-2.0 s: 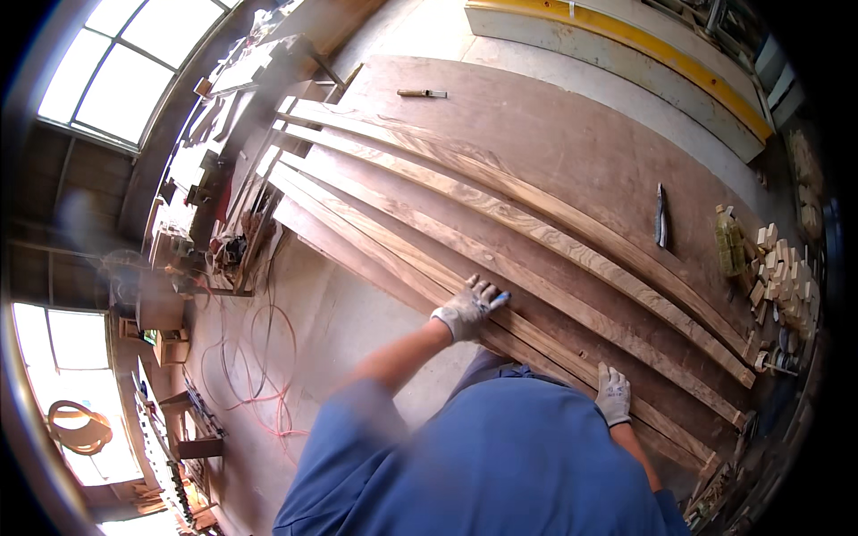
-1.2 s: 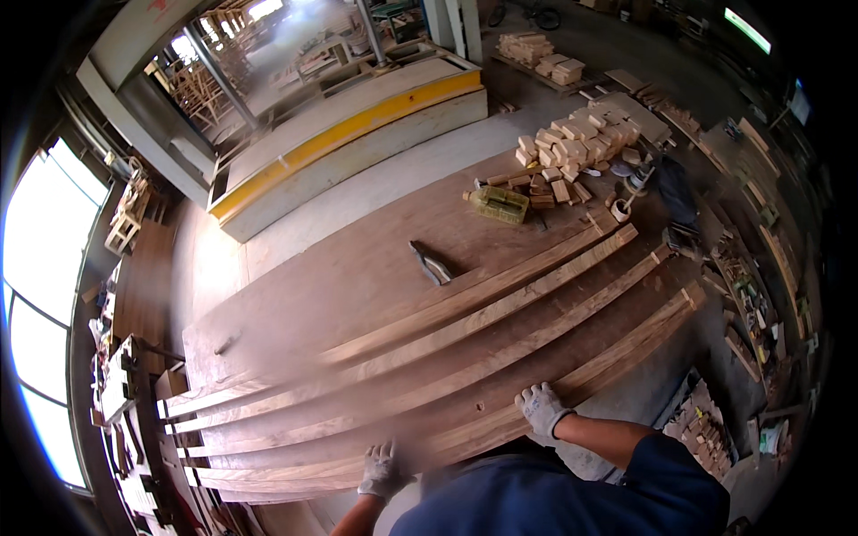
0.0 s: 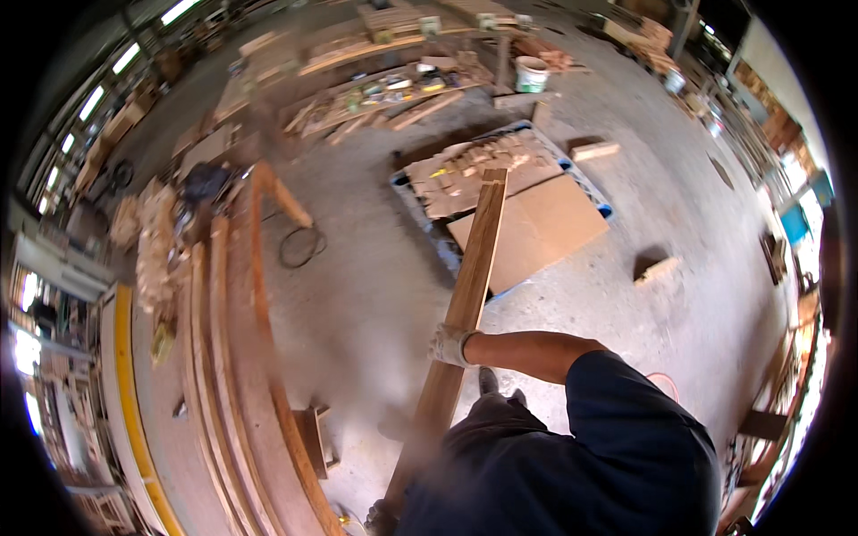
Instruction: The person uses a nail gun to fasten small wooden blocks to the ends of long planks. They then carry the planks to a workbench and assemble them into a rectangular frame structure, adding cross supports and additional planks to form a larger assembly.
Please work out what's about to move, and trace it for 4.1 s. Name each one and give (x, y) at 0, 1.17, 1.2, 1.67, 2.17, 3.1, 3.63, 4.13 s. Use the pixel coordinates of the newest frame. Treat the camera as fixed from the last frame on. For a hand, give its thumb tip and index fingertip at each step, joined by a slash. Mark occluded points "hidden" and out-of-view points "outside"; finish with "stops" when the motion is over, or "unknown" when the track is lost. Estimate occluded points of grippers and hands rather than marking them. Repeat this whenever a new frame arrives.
pair of long wooden planks with end blocks: (440, 395) (570, 414) (575, 414) (625, 369) (667, 286) (688, 229) (675, 193) (665, 183)
left hand: (394, 500)/(382, 507) (506, 426)/(510, 392) (514, 423)/(518, 389) (598, 354)/(604, 326) (642, 264)/(649, 258) (667, 225)/(669, 230) (644, 201)/(646, 204) (639, 179)/(640, 179)
right hand: (452, 357)/(436, 352) (609, 432)/(612, 412) (613, 433)/(616, 412) (654, 414)/(656, 397) (689, 379)/(695, 362) (719, 362)/(725, 359) (722, 279)/(724, 282) (705, 237)/(709, 233)

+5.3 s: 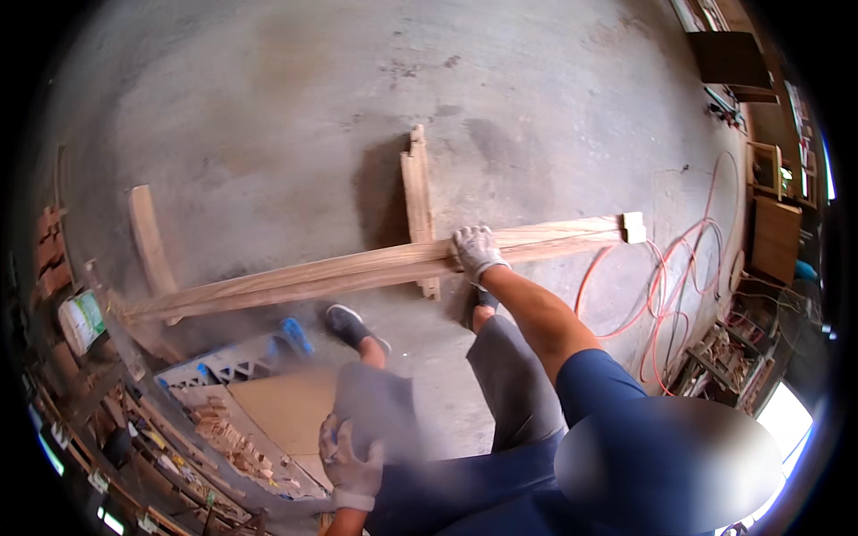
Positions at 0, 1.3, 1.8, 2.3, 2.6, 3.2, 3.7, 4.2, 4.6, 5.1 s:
pair of long wooden planks with end blocks: (389, 265) (307, 283) stops
left hand: (377, 446)/(351, 424) (405, 449)/(380, 435) (434, 486)/(424, 478) (429, 488)/(426, 481) (474, 495)/(469, 489) (572, 470)/(572, 468) (582, 483)/(586, 484) (588, 470)/(591, 470) (578, 487)/(579, 484) (565, 487)/(567, 479)
right hand: (467, 257)/(460, 238) (533, 358)/(541, 326) (604, 331)/(609, 325) (615, 415)/(619, 409) (586, 401)/(588, 397) (592, 399)/(602, 388) (577, 445)/(584, 430) (549, 471)/(554, 463) (477, 515)/(472, 510) (481, 530)/(479, 526)

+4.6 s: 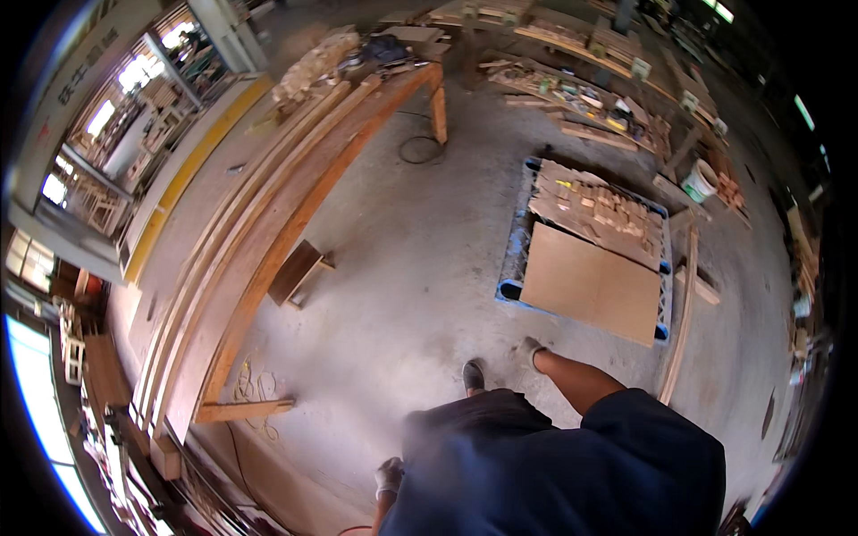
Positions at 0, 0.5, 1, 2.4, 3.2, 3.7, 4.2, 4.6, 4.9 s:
pair of long wooden planks with end blocks: (221, 255) (221, 255) (221, 255) (249, 225) (236, 211) (233, 215) (267, 226) (266, 237) (260, 243)
left hand: (397, 463)/(400, 464) (371, 439)/(375, 443) (299, 371)/(301, 372) (233, 272)/(231, 266) (218, 288)/(207, 277) (220, 281)/(202, 263) (238, 314)/(222, 293) (244, 314)/(226, 294) (243, 308)/(225, 292)
right hand: (502, 356)/(509, 355) (465, 341)/(474, 344) (420, 322)/(425, 326) (344, 256)/(354, 259) (269, 196)/(260, 180) (267, 188)/(264, 185) (287, 206)/(287, 203) (285, 224)/(279, 219) (285, 224)/(281, 217)

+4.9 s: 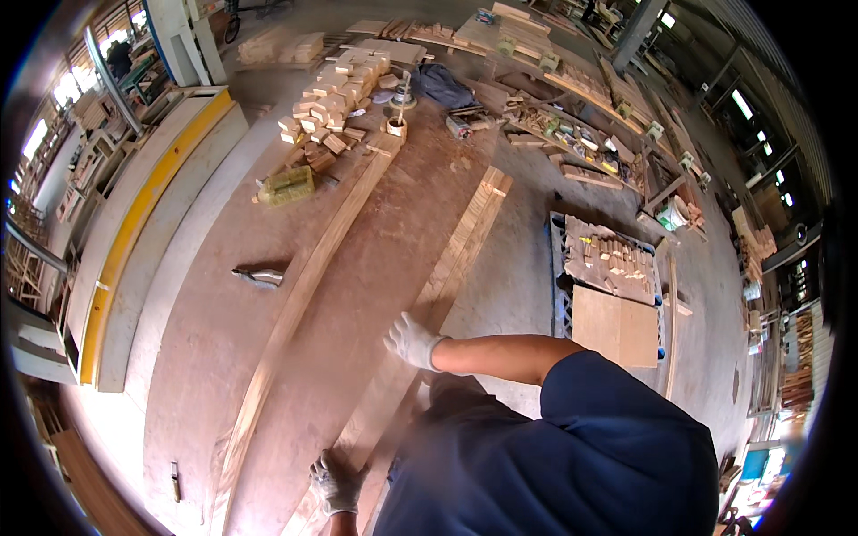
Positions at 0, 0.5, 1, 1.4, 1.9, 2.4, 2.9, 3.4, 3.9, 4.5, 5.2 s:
pair of long wooden planks with end blocks: (386, 389) (413, 405) (397, 405) (437, 427) (468, 455) (539, 465) (581, 481) (610, 454) (650, 445) (673, 436) (684, 429)
left hand: (368, 466)/(329, 452) (387, 486)/(351, 467) (378, 487)/(342, 466) (384, 516)/(351, 493) outside/(365, 523) outside/(446, 531) (568, 506)/(570, 491) (630, 427)/(635, 413) (681, 418)/(683, 412) (699, 407)/(700, 405) (707, 390)/(705, 393)
right hand: (403, 348)/(386, 336) (434, 369)/(427, 361) (424, 371)/(419, 366) (477, 399)/(471, 392) (521, 437)/(513, 427) (600, 441)/(598, 434) (628, 478)/(630, 465) (621, 512)/(630, 499) (637, 513)/(644, 506) (665, 499)/(669, 494) (683, 484)/(683, 483)

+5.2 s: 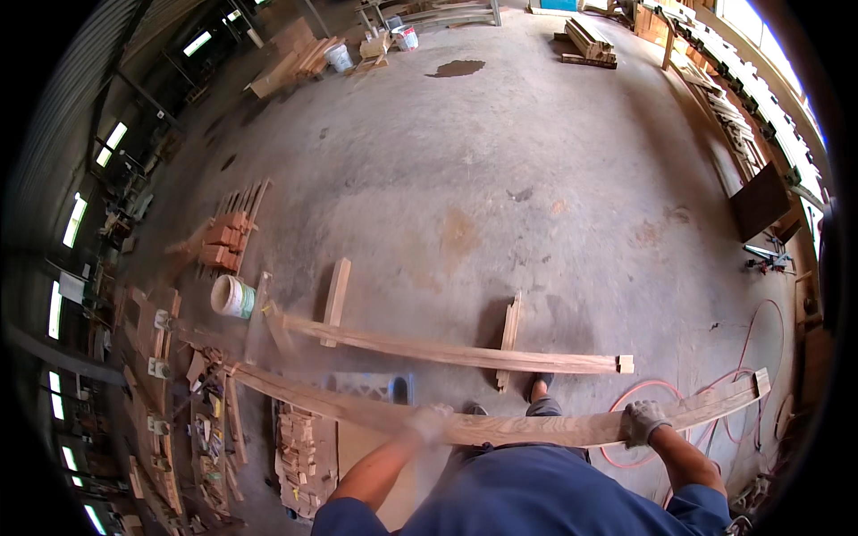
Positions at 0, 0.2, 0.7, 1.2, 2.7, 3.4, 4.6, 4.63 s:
pair of long wooden planks with end blocks: (516, 430) (526, 414) (522, 397) (481, 368) (446, 339) (447, 343) (463, 341) (463, 341)
left hand: (434, 443)/(446, 417) (443, 422)/(452, 398) (458, 395)/(469, 377) (454, 363)/(459, 355) (465, 397)/(454, 390) (464, 395)/(455, 388) (457, 433)/(454, 439) (459, 434)/(456, 439)
right hand: (627, 447)/(631, 414) (633, 428)/(634, 396) (634, 431)/(642, 404) (609, 411)/(618, 390) (535, 348)/(534, 339) (527, 352)/(525, 342) (594, 409)/(602, 404) (596, 412)/(604, 408)

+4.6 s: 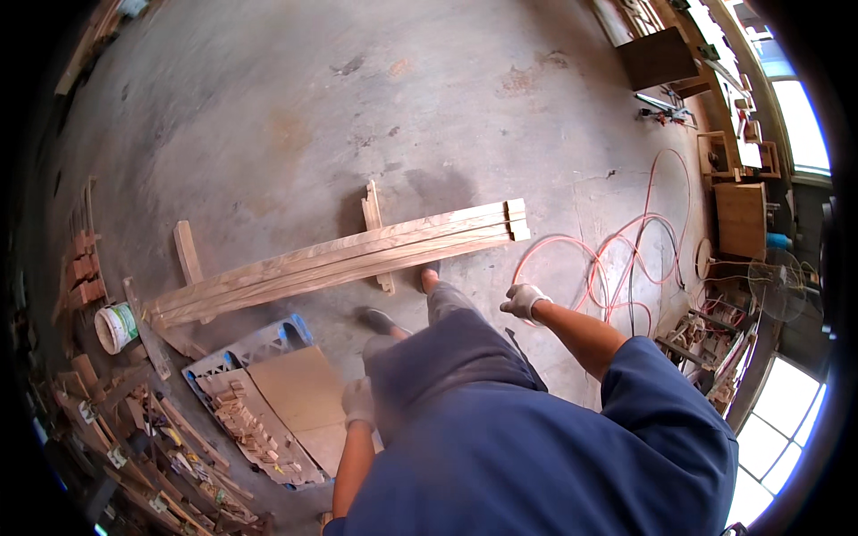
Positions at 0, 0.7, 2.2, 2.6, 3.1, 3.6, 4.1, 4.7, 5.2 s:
left hand: (366, 378)/(367, 381) (368, 404)/(366, 402) (434, 409)/(435, 409) (442, 411)/(441, 412) (425, 416)/(424, 418) (442, 423)/(443, 424) (441, 411)/(441, 411) (507, 385)/(505, 381) (545, 372)/(546, 368)
right hand: (502, 308)/(510, 297) (489, 328)/(493, 321) (495, 277)/(500, 273) (495, 275)/(500, 270) (489, 309)/(493, 300) (459, 321)/(464, 310) (458, 299)/(462, 291) (467, 246)/(469, 243) (431, 317)/(433, 312)

